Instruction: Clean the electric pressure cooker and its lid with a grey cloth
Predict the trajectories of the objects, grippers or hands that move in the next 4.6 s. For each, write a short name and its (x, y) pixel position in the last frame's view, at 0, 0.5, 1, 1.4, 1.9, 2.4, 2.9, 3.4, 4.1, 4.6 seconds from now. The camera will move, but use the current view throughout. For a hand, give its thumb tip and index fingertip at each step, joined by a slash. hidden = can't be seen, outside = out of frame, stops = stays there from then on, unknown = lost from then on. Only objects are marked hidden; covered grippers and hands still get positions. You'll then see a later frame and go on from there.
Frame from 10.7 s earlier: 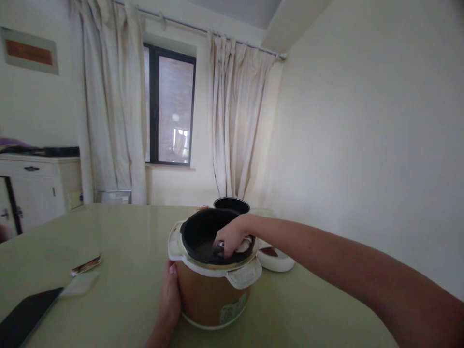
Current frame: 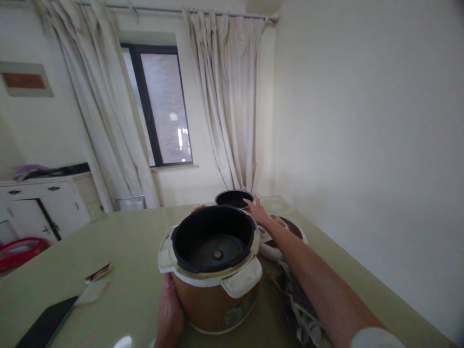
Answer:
inner pot with black lining: (234, 200) (240, 190) (218, 187) (212, 218) (214, 228) (216, 229) (216, 229) (216, 229) hidden hidden
white and maroon cooker lid: (284, 235) (284, 235) (284, 235) (284, 235) (284, 235) (282, 239) (283, 236) (282, 186) (207, 232) (208, 234)
right hand: (243, 211)/(242, 202) (244, 202)/(248, 199) (236, 201)/(246, 192) (231, 230)/(242, 221) (242, 244)/(248, 229) (262, 231)/(266, 217) (278, 223)/(278, 217) (293, 169)/(290, 160) (212, 203)/(212, 191) (195, 204)/(213, 199)

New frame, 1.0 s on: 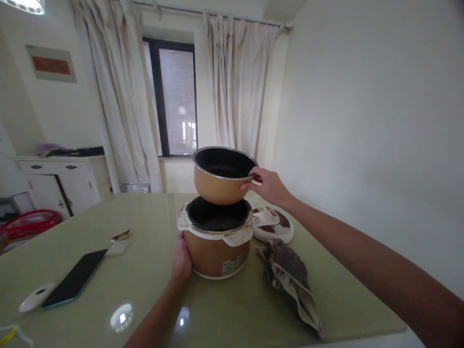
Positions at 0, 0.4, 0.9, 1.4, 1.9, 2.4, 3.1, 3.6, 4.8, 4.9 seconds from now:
inner pot with black lining: (224, 175) (217, 199) (217, 209) (218, 210) (218, 210) (218, 210) hidden hidden hidden hidden
white and maroon cooker lid: (272, 224) (272, 224) (272, 224) (272, 224) (273, 223) (276, 180) (214, 206) (215, 209) stops
right hand: (238, 186)/(246, 180) (232, 207)/(241, 202) (239, 219)/(245, 211) (256, 217)/(261, 207) (271, 213)/(271, 209) (286, 167)/(285, 159) (219, 186)/(219, 178) (205, 186)/(218, 185) stops

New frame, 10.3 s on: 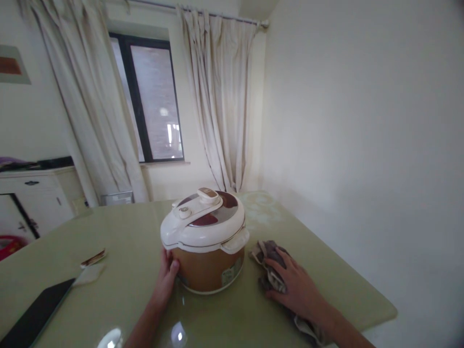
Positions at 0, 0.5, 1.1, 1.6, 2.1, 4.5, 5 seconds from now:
brown and white pressure cooker body: (208, 265) (222, 262) (238, 244) (255, 218) (254, 217) (203, 250) (187, 256)
grey cloth: (277, 276) (287, 262) (300, 252) stops
left hand: (175, 255)/(170, 239) (198, 277)/(183, 247) (234, 256)/(205, 229) (257, 231)/(229, 211) (211, 242)/(212, 246) (170, 208)/(169, 213) (146, 214)/(147, 220)
right hand: (271, 284)/(265, 257) (281, 255)/(281, 241) (256, 236)/(266, 217) (267, 229)/(274, 219) (260, 229)/(261, 238) (241, 200)/(242, 208) (224, 202)/(224, 212)

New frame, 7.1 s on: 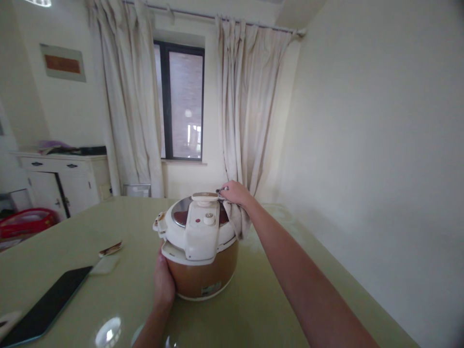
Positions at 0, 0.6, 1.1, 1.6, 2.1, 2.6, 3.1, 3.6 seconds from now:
brown and white pressure cooker body: hidden (198, 272) (196, 270) (198, 266) (200, 263) (202, 265) (204, 263) (206, 262)
grey cloth: (235, 212) (239, 244) (237, 233) (241, 250) (235, 267) (241, 233) (258, 261) (234, 184)
right hand: (222, 192)/(220, 193) (223, 215)/(220, 218) (239, 213)/(233, 208) (243, 223)/(249, 208) (238, 255)/(235, 250) (240, 207)/(236, 204) (250, 216)/(251, 223) (238, 173)/(243, 174)

